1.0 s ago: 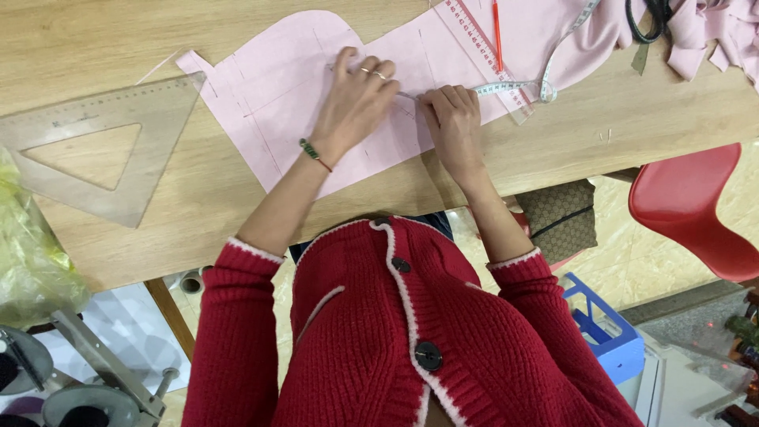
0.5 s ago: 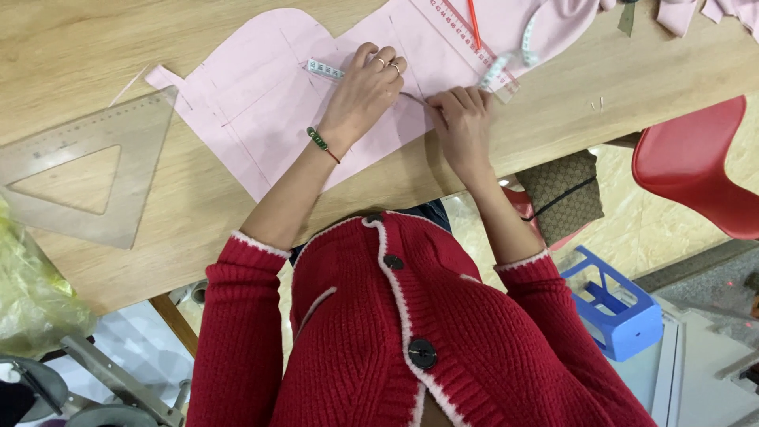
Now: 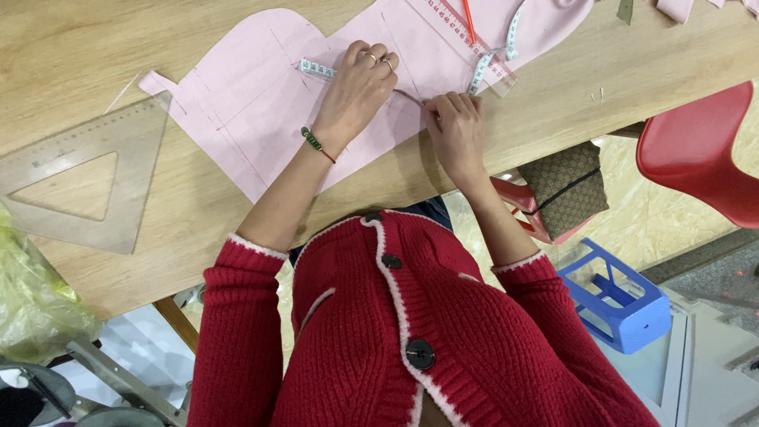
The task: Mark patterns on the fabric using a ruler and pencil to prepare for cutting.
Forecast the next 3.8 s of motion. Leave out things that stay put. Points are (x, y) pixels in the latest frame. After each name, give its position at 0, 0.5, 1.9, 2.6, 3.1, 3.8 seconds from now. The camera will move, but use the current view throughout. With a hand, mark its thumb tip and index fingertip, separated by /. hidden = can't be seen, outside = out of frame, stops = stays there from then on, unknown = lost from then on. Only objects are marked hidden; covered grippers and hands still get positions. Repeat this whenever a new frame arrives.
white measuring tape: (474, 83) (473, 83) outside outside outside outside
left hand: (384, 72)/(383, 83) (412, 85)/(413, 93) (410, 138)/(409, 103) (436, 148)/(420, 124) (437, 145)/(421, 123) (435, 144)/(431, 130)
right hand: (428, 105)/(431, 114) (425, 110)/(431, 120) outside outside outside outside

